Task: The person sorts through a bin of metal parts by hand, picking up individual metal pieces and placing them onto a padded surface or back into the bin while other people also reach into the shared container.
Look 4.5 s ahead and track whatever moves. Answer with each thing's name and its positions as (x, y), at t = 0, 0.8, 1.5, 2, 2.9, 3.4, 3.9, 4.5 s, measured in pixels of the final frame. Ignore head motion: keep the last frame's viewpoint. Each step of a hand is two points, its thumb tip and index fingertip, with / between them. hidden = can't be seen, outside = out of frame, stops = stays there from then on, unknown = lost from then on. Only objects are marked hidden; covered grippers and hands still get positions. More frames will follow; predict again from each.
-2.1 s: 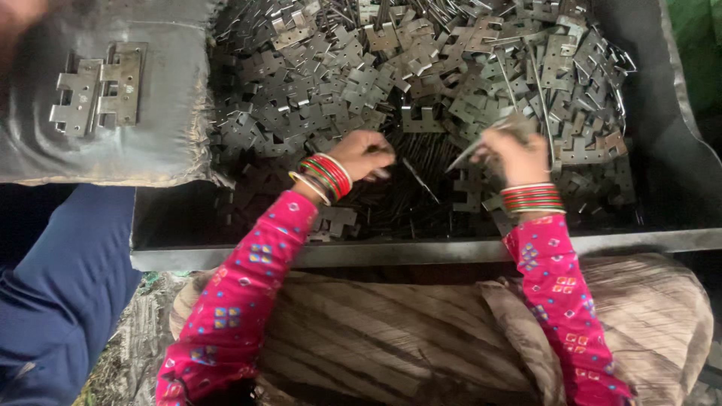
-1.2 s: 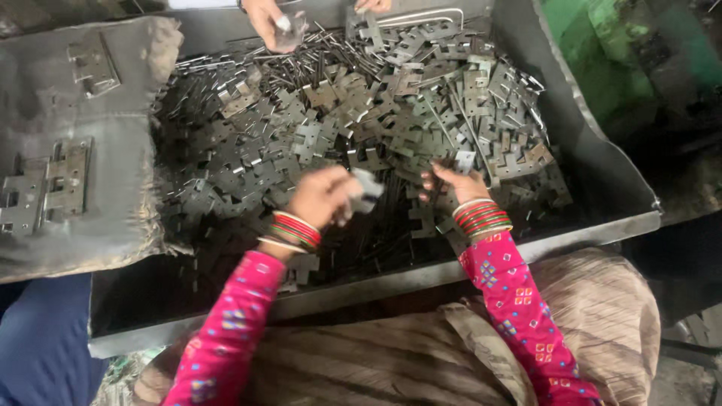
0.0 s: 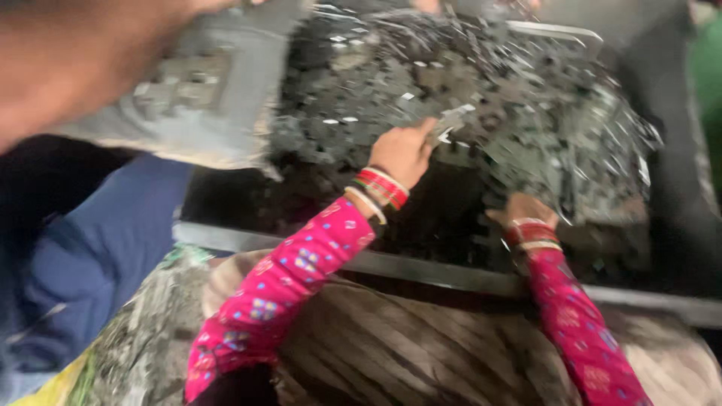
notched metal hinge plate: (451, 121) hidden hidden (158, 84) hidden hidden hidden hidden
notched metal hinge plate: (449, 124) hidden hidden (158, 84) hidden hidden hidden hidden
notched metal hinge plate: hidden (495, 212) (627, 163) (469, 203) (507, 213) (461, 211) (422, 148) (334, 121)
notched metal hinge plate: hidden hidden hidden (378, 175) (412, 170) (434, 175) (423, 146) (335, 119)
left hand: (427, 144)/(431, 125) (139, 42)/(130, 32) (378, 211)/(378, 203) (379, 182)/(380, 171) (400, 172)/(406, 165) (440, 193)/(430, 181) (405, 164)/(411, 140) (260, 65)/(225, 33)
right hand: (489, 214)/(515, 211) (490, 204)/(504, 203) (608, 195)/(639, 177) (466, 215)/(476, 208) (521, 186)/(510, 194) (477, 190)/(455, 188) (490, 187)/(508, 176) (530, 166)/(533, 169)

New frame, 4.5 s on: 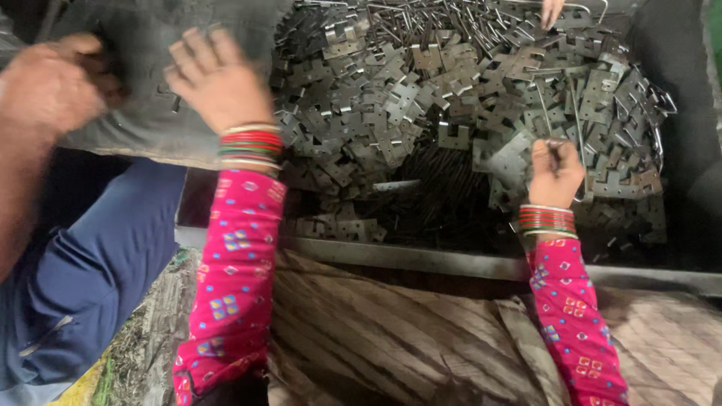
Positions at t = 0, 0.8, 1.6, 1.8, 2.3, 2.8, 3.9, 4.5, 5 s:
notched metal hinge plate: (310, 113) (153, 87) stops
notched metal hinge plate: (310, 112) (153, 87) stops
notched metal hinge plate: (513, 160) hidden (526, 179) (447, 179) (215, 40) (199, 77) (199, 77) (199, 77) hidden
notched metal hinge plate: hidden (407, 139) (410, 128) (444, 178) (215, 40) (199, 77) (199, 77) (199, 77) hidden
notched metal hinge plate: hidden hidden hidden hidden hidden hidden (397, 89) (435, 136) (409, 100)
notched metal hinge plate: hidden hidden hidden hidden (485, 157) (482, 158) (417, 169) (479, 177) (409, 102)
left hand: (250, 59)/(212, 28) (401, 143)/(398, 134) (408, 127)/(410, 113) (450, 193)/(434, 171) (219, 76)/(208, 70) (315, 87)/(307, 91) (387, 93)/(382, 77) (442, 143)/(439, 134) (396, 123)/(394, 101)
right hand: (537, 143)/(540, 146) (476, 206)/(473, 198) (526, 158)/(518, 157) (461, 168)/(446, 180) (479, 177)/(494, 155) (472, 174)/(486, 156) (418, 180)/(427, 179) (495, 155)/(476, 152) (470, 168)/(492, 158)

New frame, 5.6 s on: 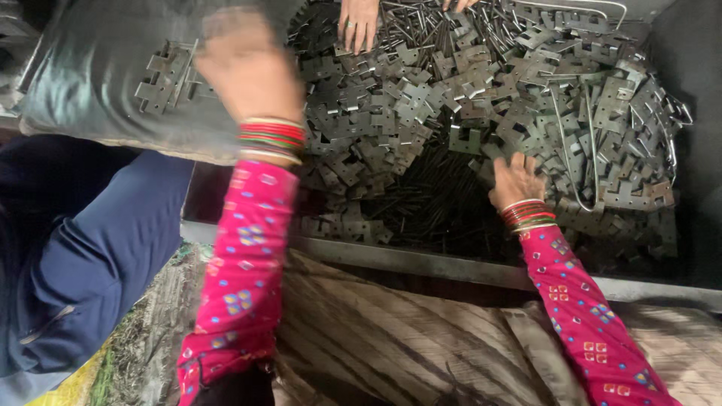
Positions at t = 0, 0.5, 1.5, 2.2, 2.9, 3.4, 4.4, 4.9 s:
notched metal hinge plate: (310, 81) (209, 63) (209, 63) (209, 63) (209, 63) (209, 63) (209, 63) hidden
notched metal hinge plate: (310, 82) (209, 63) (209, 63) (209, 63) (209, 63) (209, 63) (209, 63) hidden
notched metal hinge plate: hidden (577, 158) (524, 138) (511, 178) (449, 141) (374, 121) (178, 69) (178, 69)
notched metal hinge plate: hidden hidden (411, 133) (442, 109) (451, 139) (374, 119) (178, 69) (178, 69)
notched metal hinge plate: hidden hidden hidden hidden hidden (527, 143) (579, 106) (527, 159)
left hand: (275, 59)/(245, 14) (389, 165)/(383, 159) (386, 121)/(391, 101) (381, 76)/(413, 93) (424, 152)/(429, 139) (381, 99)/(390, 75) (369, 112)/(362, 108) (414, 148)/(412, 149)
right hand: (494, 198)/(500, 168) (600, 158)/(586, 150) (496, 149)/(496, 150) (507, 161)/(489, 157) (498, 141)/(521, 134) (553, 130)/(558, 134) (574, 149)/(583, 127) (508, 151)/(507, 151)

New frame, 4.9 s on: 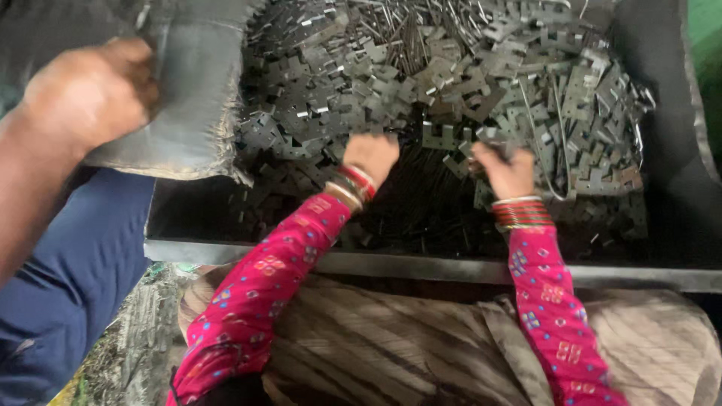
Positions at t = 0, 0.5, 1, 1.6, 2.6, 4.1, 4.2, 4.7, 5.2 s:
notched metal hinge plate: (496, 152) (423, 176) (377, 192) (477, 151) hidden (127, 83) (127, 83) hidden hidden
notched metal hinge plate: hidden (376, 100) (377, 101) (377, 102) hidden (127, 83) (127, 83) hidden hidden
notched metal hinge plate: hidden hidden hidden hidden hidden (383, 82) (396, 100) (392, 104) (276, 93)
notched metal hinge plate: hidden hidden hidden hidden (494, 133) (502, 146) (485, 156) (392, 106) (276, 95)
left hand: (386, 147)/(384, 148) (351, 100)/(351, 80) (357, 103)/(364, 91) (366, 94)/(369, 95) (124, 65)/(103, 38) (361, 108)/(370, 76) (387, 119)/(389, 95) (382, 127)/(376, 104) (136, 71)/(123, 58)
right hand: (477, 146)/(477, 145) (378, 196)/(374, 189) (386, 202)/(388, 191) (492, 121)/(476, 125) (483, 147)/(506, 141) (524, 116)/(504, 126) (487, 124)/(473, 130) (431, 152)/(459, 138) (468, 155)/(477, 141)

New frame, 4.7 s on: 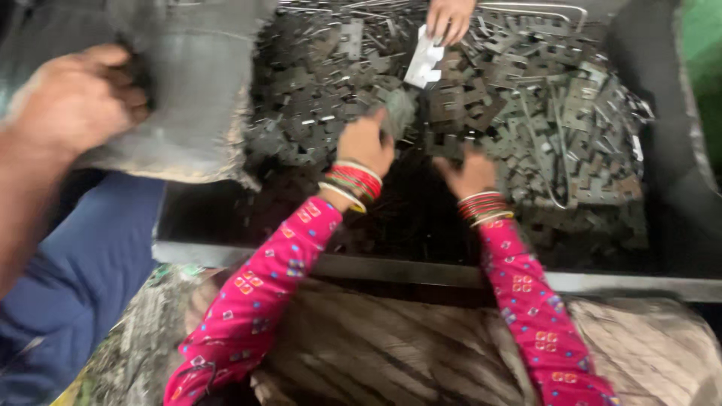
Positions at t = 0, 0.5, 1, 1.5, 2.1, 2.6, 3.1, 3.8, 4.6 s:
notched metal hinge plate: (398, 113) (286, 101) (158, 88) (158, 88) (158, 88) hidden hidden hidden hidden
notched metal hinge plate: (398, 115) (286, 102) (158, 88) (158, 88) (158, 88) hidden hidden hidden hidden
notched metal hinge plate: hidden (486, 144) (544, 149) (496, 154) (383, 194) (461, 160) (440, 173) (401, 157) hidden
notched metal hinge plate: hidden hidden hidden hidden hidden (393, 161) (421, 163) (401, 156) (158, 71)
left hand: (389, 135)/(382, 113) (154, 78)/(143, 65) (373, 153)/(364, 152) (370, 172)/(371, 177) (343, 156)/(340, 155) (386, 145)/(381, 130) (422, 151)/(412, 155) (398, 157)/(395, 139) (145, 76)/(134, 61)
right hand: (435, 161)/(463, 147) (472, 164)/(481, 150) (567, 135)/(556, 134) (520, 132)/(496, 143) (395, 198)/(394, 190) (443, 165)/(445, 161) (450, 145)/(420, 155) (424, 164)/(441, 146) (467, 130)/(461, 141)

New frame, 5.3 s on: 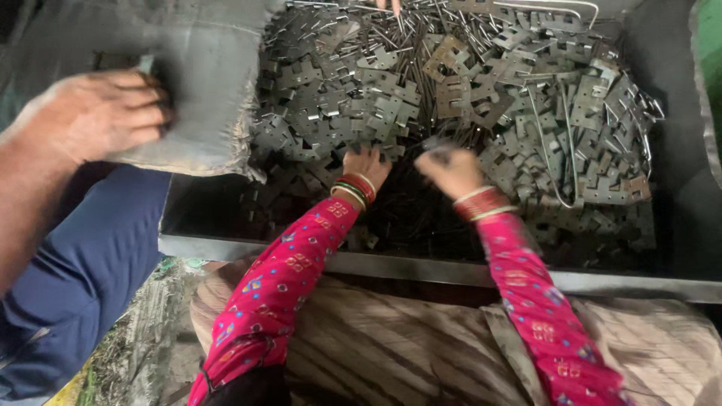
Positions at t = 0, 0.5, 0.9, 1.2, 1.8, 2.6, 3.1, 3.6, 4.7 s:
notched metal hinge plate: (440, 148) (364, 194) (391, 182) (408, 174) (454, 154) hidden hidden hidden hidden
notched metal hinge plate: hidden (378, 121) (391, 96) (390, 98) (408, 109) hidden hidden hidden hidden
notched metal hinge plate: hidden hidden hidden hidden hidden (496, 150) (469, 156) hidden (400, 110)
notched metal hinge plate: hidden hidden hidden hidden hidden hidden hidden (381, 108) (403, 99)
left hand: (378, 172)/(381, 163) (361, 105)/(365, 91) (360, 108)/(370, 88) (364, 118)/(378, 90) (404, 119)/(405, 104) (178, 66)/(162, 63) (341, 178)/(335, 177) (359, 93)/(359, 99) (387, 118)/(395, 102)
right hand: (425, 163)/(430, 161) (374, 203)/(373, 192) (373, 195)/(372, 190) (368, 195)/(364, 187) (475, 135)/(459, 129) (477, 167)/(490, 157) (457, 145)/(445, 148) (369, 215)/(360, 206) (460, 149)/(480, 143)

